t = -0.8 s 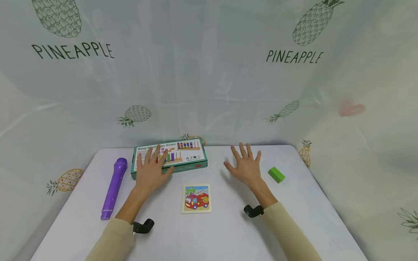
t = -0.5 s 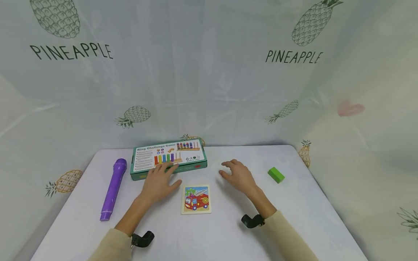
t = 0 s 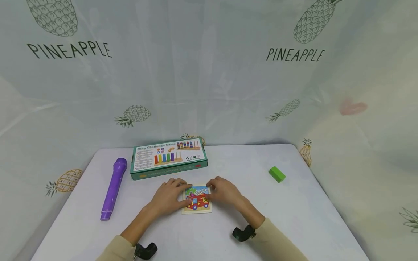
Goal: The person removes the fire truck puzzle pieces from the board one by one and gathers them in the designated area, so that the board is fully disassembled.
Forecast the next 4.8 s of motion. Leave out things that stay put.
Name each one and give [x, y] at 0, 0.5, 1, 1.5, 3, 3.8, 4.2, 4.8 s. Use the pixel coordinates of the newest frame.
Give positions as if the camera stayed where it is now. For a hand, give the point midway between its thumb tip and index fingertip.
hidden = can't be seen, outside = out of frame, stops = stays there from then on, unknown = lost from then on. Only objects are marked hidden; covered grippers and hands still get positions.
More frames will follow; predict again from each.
blue puzzle piece with ladder and red tab: [204, 190] [204, 190] [204, 190] [204, 190] [205, 190] [204, 190] [212, 186] [235, 183]
left hand: [191, 196] [190, 199] [195, 201] stops
right hand: [206, 196] [206, 196] [206, 196] [208, 191] [209, 190] [208, 189] [216, 185] [239, 181]

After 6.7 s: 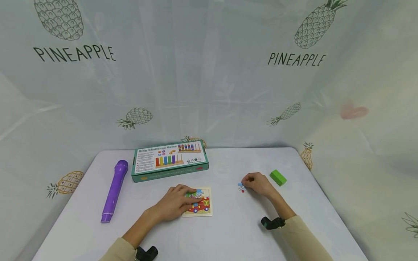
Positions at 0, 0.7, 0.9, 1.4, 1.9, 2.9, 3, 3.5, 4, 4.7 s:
right hand: [246, 185] [224, 186] [214, 193] [205, 197] [204, 198] [204, 197] [204, 197] [204, 197] [203, 198] [199, 196]

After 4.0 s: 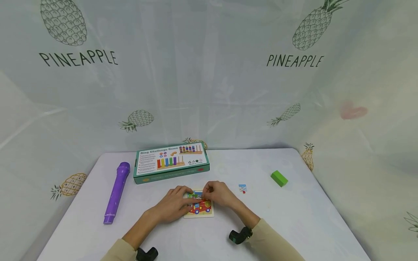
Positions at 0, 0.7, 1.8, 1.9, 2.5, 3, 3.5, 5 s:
blue puzzle piece with green tab: [199, 194] [197, 194] [218, 183] [222, 184] [231, 187] [232, 188] [232, 187] hidden
right hand: [204, 198] [200, 197] [223, 183] [227, 184] [235, 186] [236, 187] [235, 187] [222, 188]

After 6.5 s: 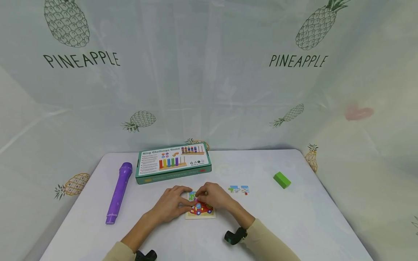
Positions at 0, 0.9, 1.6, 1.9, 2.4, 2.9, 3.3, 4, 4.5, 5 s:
puzzle piece with green tree: [193, 196] [193, 196] [193, 196] [193, 196] [192, 196] [192, 196] [191, 196] [216, 187] [223, 189] [223, 189]
right hand: [197, 201] [197, 199] [197, 200] [197, 200] [196, 197] [196, 197] [194, 196] [219, 186] [226, 188] [226, 189]

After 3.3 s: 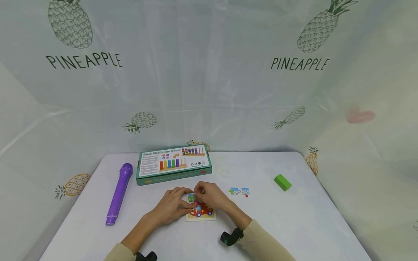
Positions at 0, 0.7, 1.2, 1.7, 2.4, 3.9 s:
puzzle piece with green tree: [191, 198] [216, 189] [223, 190] stops
right hand: [195, 197] [219, 188] [227, 190] [227, 191] [227, 191] [210, 211]

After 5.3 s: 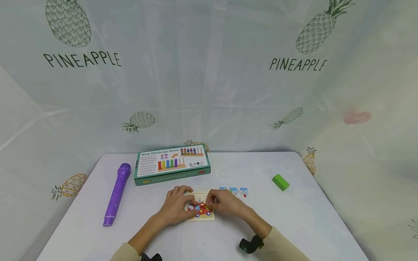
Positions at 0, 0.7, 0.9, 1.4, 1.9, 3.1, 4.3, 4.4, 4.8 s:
red puzzle piece with yellow hose: [207, 206] [207, 205] [207, 206] [207, 206] [207, 203] [247, 201] stops
right hand: [209, 208] [209, 207] [209, 207] [210, 208] [210, 203] [251, 201] stops

